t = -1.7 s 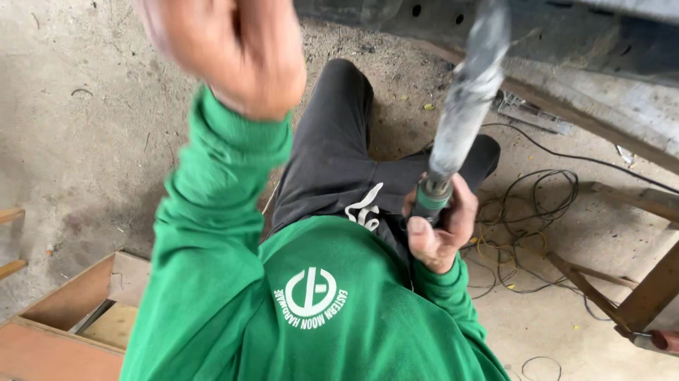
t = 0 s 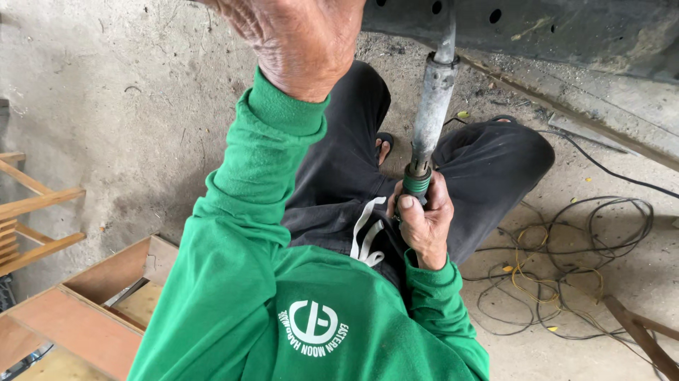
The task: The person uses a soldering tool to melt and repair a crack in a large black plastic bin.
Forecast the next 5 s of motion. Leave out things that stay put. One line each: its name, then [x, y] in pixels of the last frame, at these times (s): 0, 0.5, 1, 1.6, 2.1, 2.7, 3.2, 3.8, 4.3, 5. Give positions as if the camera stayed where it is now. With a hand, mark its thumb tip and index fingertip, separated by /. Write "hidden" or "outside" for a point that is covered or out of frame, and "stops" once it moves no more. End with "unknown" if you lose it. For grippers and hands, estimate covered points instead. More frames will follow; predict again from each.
soldering iron with green and black handle: [426, 138] [417, 130] [412, 123] [398, 113] [397, 109] [404, 110] [408, 115] [402, 117] [410, 115] [406, 110]
right hand: [405, 196]/[409, 174] [394, 192]/[399, 167] [385, 183]/[388, 161] [393, 178]/[386, 150] [395, 174]/[389, 147] [402, 173]/[397, 146] [413, 180]/[399, 157] [403, 180]/[391, 164] [407, 176]/[394, 159] [394, 170]/[384, 149]

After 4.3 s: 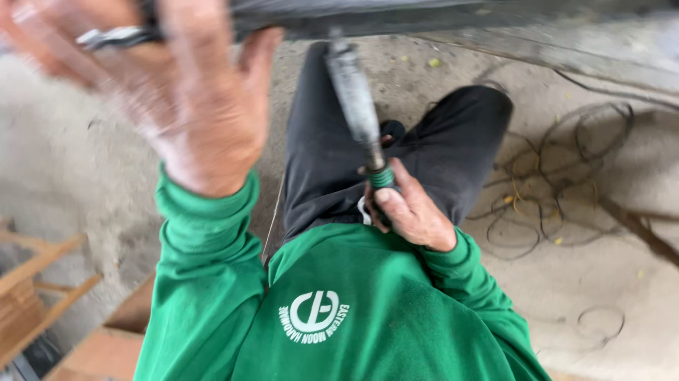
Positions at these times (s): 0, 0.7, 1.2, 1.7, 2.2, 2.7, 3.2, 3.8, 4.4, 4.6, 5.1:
soldering iron with green and black handle: [365, 129] [360, 126] [374, 131] [361, 132] [357, 134] [355, 133] [355, 132] [361, 134] [353, 137] stops
left hand: [245, 65]/outside [261, 62]/[267, 19] [252, 65]/[230, 12] [248, 58]/[214, 3] [254, 51]/outside [255, 50]/outside [254, 50]/[208, 7] [253, 53]/outside [269, 56]/[237, 1] [268, 54]/outside [267, 49]/outside
right hand: [378, 191]/[363, 172] [364, 190]/[351, 164] [381, 190]/[363, 171] [372, 190]/[355, 176] [364, 192]/[352, 178] [363, 190]/[350, 177] [361, 189]/[353, 174] [372, 193]/[359, 179] [356, 197]/[345, 183] [353, 199]/[343, 184] [350, 201]/[341, 185]

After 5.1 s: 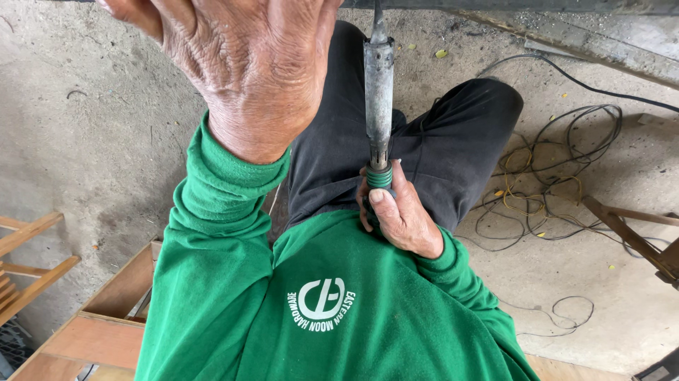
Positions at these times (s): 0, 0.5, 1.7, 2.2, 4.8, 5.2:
soldering iron with green and black handle: [379, 127] [381, 133] [388, 136] [378, 146] [438, 152] [429, 133]
left hand: [304, 13]/outside [289, 12]/outside [275, 11]/outside [309, 21]/outside [228, 70]/[237, 25] [418, 191]/[433, 155]
right hand: [376, 191]/[362, 173] [377, 193]/[368, 176] [387, 196]/[376, 177] [367, 205]/[355, 183] [433, 204]/[453, 178] [432, 183]/[455, 154]

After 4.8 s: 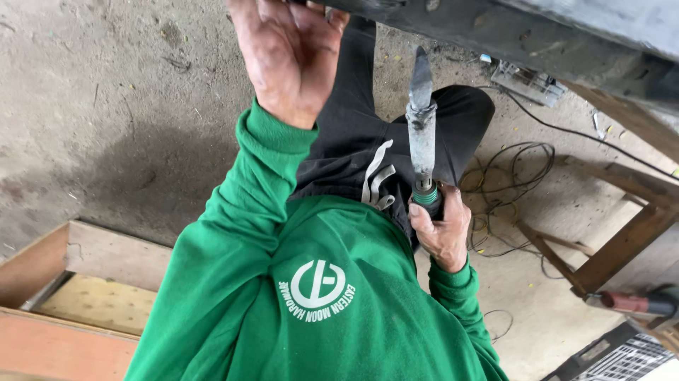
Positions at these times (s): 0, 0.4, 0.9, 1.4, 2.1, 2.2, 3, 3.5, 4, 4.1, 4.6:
soldering iron with green and black handle: [422, 153] [420, 133] [424, 120] stops
left hand: [245, 15]/outside [405, 185]/[420, 154] [424, 175]/[437, 146] [423, 172]/[437, 143] [427, 173]/[441, 145] [428, 173]/[442, 144] [434, 175]/[448, 144] [435, 176]/[448, 145] [437, 175]/[450, 146] stops
right hand: [411, 202]/[432, 180] [413, 182]/[438, 157] [420, 172]/[444, 148] [416, 173]/[445, 148] [423, 171]/[450, 146] [425, 172]/[450, 146] [430, 174]/[456, 146] [430, 174]/[455, 146] [435, 169]/[457, 143] stops

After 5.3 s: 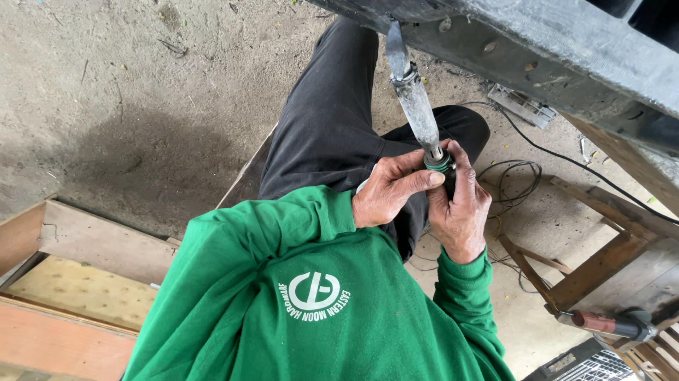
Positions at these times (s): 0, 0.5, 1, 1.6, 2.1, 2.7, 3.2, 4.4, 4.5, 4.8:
soldering iron with green and black handle: [422, 123] [423, 131] [425, 132] [427, 130] [430, 127] [439, 126] [435, 138] [391, 165] [399, 155] [414, 125]
left hand: [434, 178]/[448, 152] [434, 186]/[447, 174] [436, 187]/[453, 163] [439, 185]/[457, 163] [444, 184]/[461, 161] [460, 182]/[475, 170] [451, 193]/[465, 181] [388, 222]/[419, 191] [398, 212]/[420, 199] [421, 179]/[436, 162]
right hand: [431, 172]/[454, 144] [433, 182]/[451, 153] [433, 183]/[460, 153] [436, 180]/[464, 150] [440, 178]/[468, 148] [456, 177]/[481, 143] [451, 187]/[466, 160] [386, 225]/[387, 203] [407, 226]/[393, 202] [439, 198]/[412, 176]

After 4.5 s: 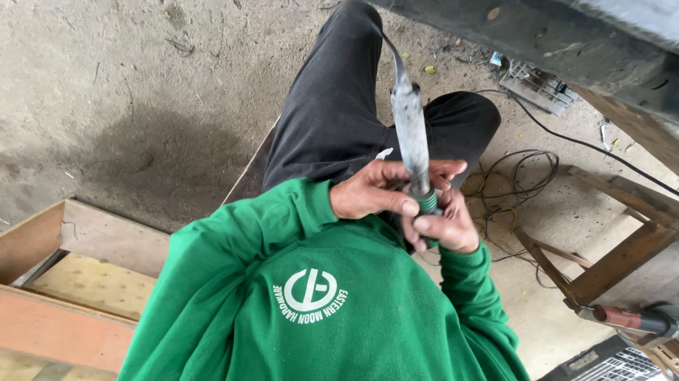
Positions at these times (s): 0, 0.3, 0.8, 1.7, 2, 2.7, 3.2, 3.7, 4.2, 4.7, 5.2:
soldering iron with green and black handle: [414, 150] [429, 119] [432, 107] [469, 101] [478, 101] [481, 100] [490, 96] [492, 98] [487, 125] [447, 122] [443, 119]
left hand: [414, 208]/[437, 195] [438, 174]/[453, 156] [446, 165]/[455, 137] [492, 159]/[496, 140] [497, 162]/[503, 139] [503, 160]/[509, 138] [518, 156]/[527, 129] [522, 156]/[532, 127] [496, 189]/[511, 156] [450, 175]/[463, 157] [448, 171]/[462, 154]
right hand: [423, 223]/[408, 199] [456, 193]/[428, 171] [438, 167]/[458, 138] [486, 165]/[502, 139] [492, 167]/[508, 142] [495, 164]/[512, 139] [509, 161]/[527, 141] [510, 165]/[532, 140] [499, 184]/[504, 161] [439, 178]/[454, 160] [439, 177]/[458, 156]

